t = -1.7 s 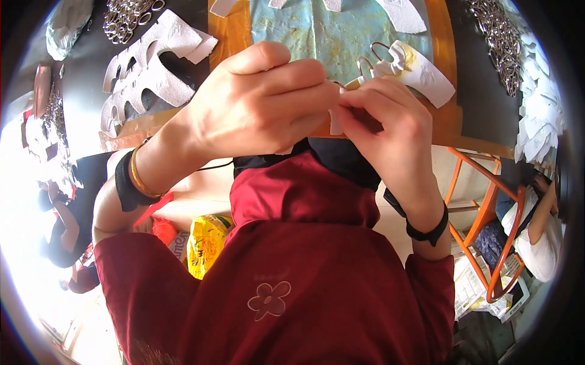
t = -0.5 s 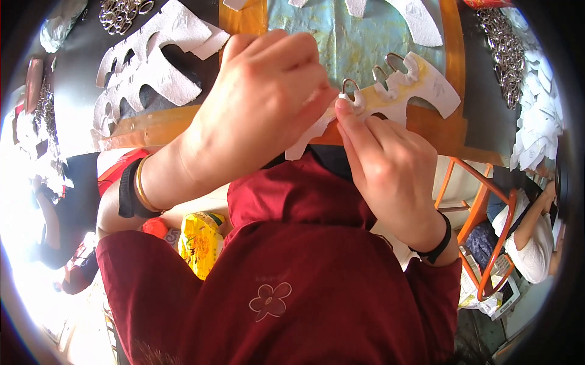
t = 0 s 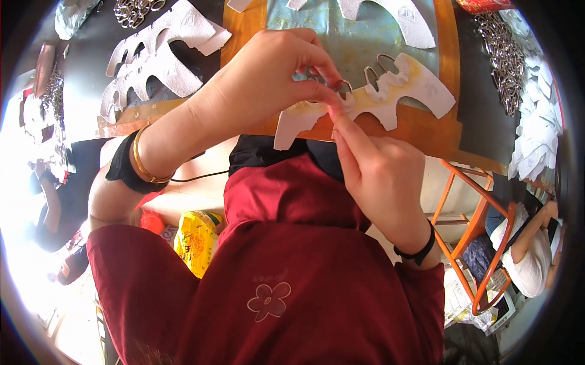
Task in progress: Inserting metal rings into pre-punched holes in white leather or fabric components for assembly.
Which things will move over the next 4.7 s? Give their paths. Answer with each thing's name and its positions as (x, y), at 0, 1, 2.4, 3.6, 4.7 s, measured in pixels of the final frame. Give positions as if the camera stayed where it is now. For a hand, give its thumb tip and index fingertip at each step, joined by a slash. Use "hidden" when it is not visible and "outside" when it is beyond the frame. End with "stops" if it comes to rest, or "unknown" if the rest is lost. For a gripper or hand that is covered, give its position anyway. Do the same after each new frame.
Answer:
white leather strip with metal rings: (367, 100) (360, 94) (360, 130) (363, 146) (375, 190)
left hand: (333, 100)/(331, 82) (336, 119)/(335, 100) (319, 159)/(337, 147) (336, 124)/(340, 124) (356, 199)/(363, 175)
right hand: (343, 136)/(334, 106) (355, 108)/(366, 102) (367, 130)/(380, 91) (377, 136)/(380, 129) (385, 173)/(381, 167)

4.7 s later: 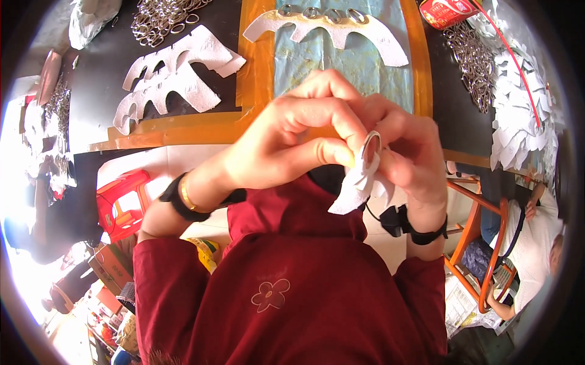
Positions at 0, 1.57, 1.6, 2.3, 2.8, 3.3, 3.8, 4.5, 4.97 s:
white leather strip with metal rings: (366, 169) (342, 124) (342, 124) (334, 108) (338, 119) (334, 117) (338, 122) (337, 113) (342, 119)
left hand: (353, 173)/(355, 157) (344, 116)/(338, 128) (343, 115)/(338, 129) (313, 80)/(311, 64) (328, 103)/(327, 98) (330, 103)/(322, 94) (331, 108)/(325, 100) (335, 125)/(332, 114) (336, 122)/(336, 113)
right hand: (372, 158)/(368, 153) (385, 113)/(392, 48) (394, 106)/(404, 36) (370, 109)/(356, 77) (358, 99)/(343, 75) (356, 102)/(347, 88) (359, 102)/(355, 69) (352, 126)/(346, 89) (358, 128)/(348, 83)

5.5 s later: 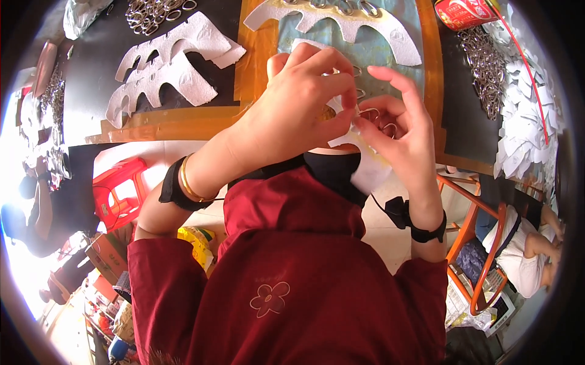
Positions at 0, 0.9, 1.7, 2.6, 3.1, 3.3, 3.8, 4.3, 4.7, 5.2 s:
white leather strip with metal rings: (350, 123) (354, 135) (378, 148) (376, 132) (376, 121) (371, 120) (367, 108) (373, 115) (374, 135) (357, 171)
left hand: (340, 114)/(343, 106) (349, 147)/(359, 125) (371, 159)/(368, 150) (351, 129)/(345, 124) (367, 125)/(358, 110) (360, 129)/(364, 103) (353, 123)/(354, 101) (353, 124)/(355, 110) (351, 122)/(350, 85) (367, 172)/(371, 126)
right hand: (358, 124)/(369, 72) (368, 147)/(370, 74) (396, 140)/(385, 54) (400, 132)/(416, 51) (421, 110)/(459, 69) (371, 111)/(382, 102) (376, 116)/(388, 117) (375, 123)/(403, 47) (386, 129)/(393, 49) (385, 161)/(351, 67)

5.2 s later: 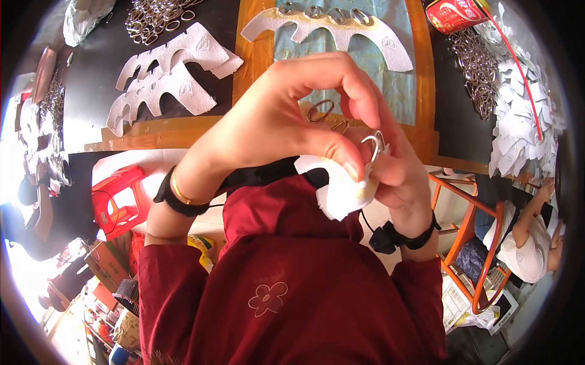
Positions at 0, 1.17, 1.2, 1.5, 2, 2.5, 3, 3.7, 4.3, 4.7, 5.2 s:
white leather strip with metal rings: (352, 173) (342, 114) (341, 115) (343, 114) (345, 121) (340, 121) (343, 124) (338, 116) (329, 111) (338, 111) (341, 112)
left hand: (361, 174)/(363, 131) (320, 111)/(320, 96) (321, 108)/(320, 95) (321, 101)/(320, 95) (320, 117)/(315, 98) (310, 125)/(296, 120) (303, 118)/(290, 122) (279, 134)/(263, 121) (306, 122)/(306, 83) (299, 116)/(304, 83) (287, 101)/(292, 88)
right hand: (378, 163)/(345, 75) (380, 114)/(382, 99) (362, 124)/(363, 112) (347, 137)/(340, 119) (365, 101)/(360, 80) (340, 100)/(339, 73) (345, 109)/(347, 99) (321, 110)/(325, 108) (330, 121)/(330, 117) (322, 128)/(323, 120) (320, 129)/(320, 123)

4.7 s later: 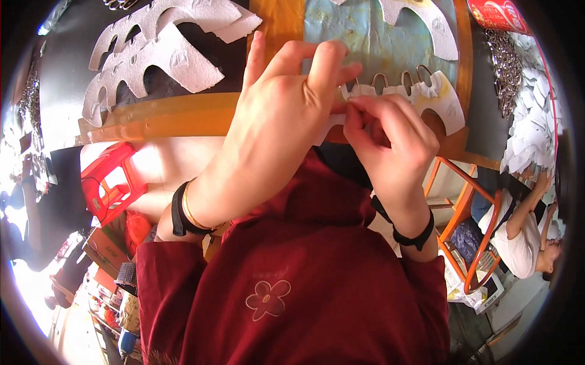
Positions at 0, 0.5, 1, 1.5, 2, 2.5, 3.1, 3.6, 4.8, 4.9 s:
white leather strip with metal rings: (379, 97) (383, 99) (387, 97) (385, 96) (386, 98) (389, 85) (389, 79) (391, 80) (397, 74) (399, 74)
left hand: (330, 97)/(342, 58) (319, 78)/(328, 63) (334, 92)/(319, 75) (315, 86)/(312, 74) (329, 101)/(333, 86) (335, 114)/(332, 102) (354, 112)/(342, 105) (361, 113)/(349, 99) (364, 109)/(365, 103) (370, 109)/(365, 94)
right hand: (355, 112)/(360, 105) (351, 113)/(356, 108) (350, 113)/(352, 105) (348, 115)/(352, 105) (348, 121)/(351, 111) (359, 111)/(372, 111) (365, 120)/(374, 113) (372, 112)/(386, 113) (381, 103)/(378, 98) (376, 107)/(384, 102)

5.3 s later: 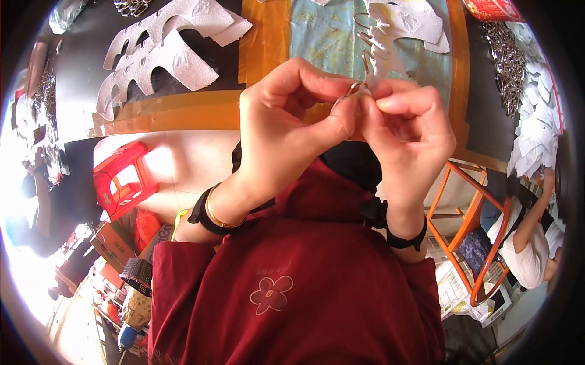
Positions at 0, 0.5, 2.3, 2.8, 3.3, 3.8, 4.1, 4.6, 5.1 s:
white leather strip with metal rings: (379, 68) (377, 70) (387, 180) (388, 171) (400, 141) (403, 97) (406, 106) (412, 105) (413, 102)
left hand: (352, 103)/(338, 91) (348, 101)/(335, 89) (379, 136)/(402, 160) (380, 134)/(392, 156) (353, 77)/(373, 124) (389, 118)/(397, 111) (392, 116)/(401, 117) (405, 136)/(407, 124) (404, 123)/(407, 116)
right hand: (366, 107)/(380, 98) (368, 102)/(376, 94) (393, 186)/(417, 182) (400, 163)/(434, 160) (416, 136)/(426, 126) (406, 122)/(423, 113) (399, 132)/(417, 130) (405, 140)/(423, 144) (411, 132)/(449, 94)

